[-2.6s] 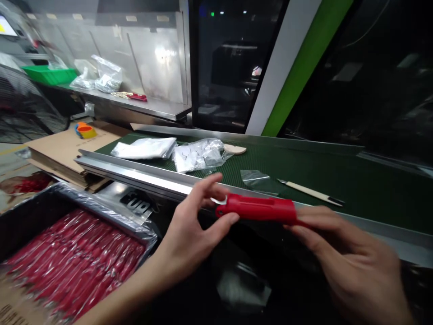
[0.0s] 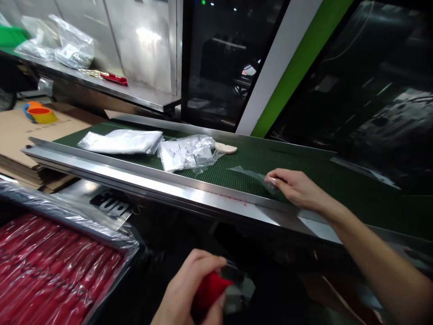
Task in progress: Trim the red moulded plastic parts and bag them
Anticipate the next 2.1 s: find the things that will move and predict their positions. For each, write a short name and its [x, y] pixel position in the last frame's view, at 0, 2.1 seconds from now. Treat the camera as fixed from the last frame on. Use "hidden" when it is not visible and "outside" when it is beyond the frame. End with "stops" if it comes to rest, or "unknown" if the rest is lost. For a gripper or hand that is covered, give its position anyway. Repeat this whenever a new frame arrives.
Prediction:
small clear plastic bag: [256, 178] [231, 272]

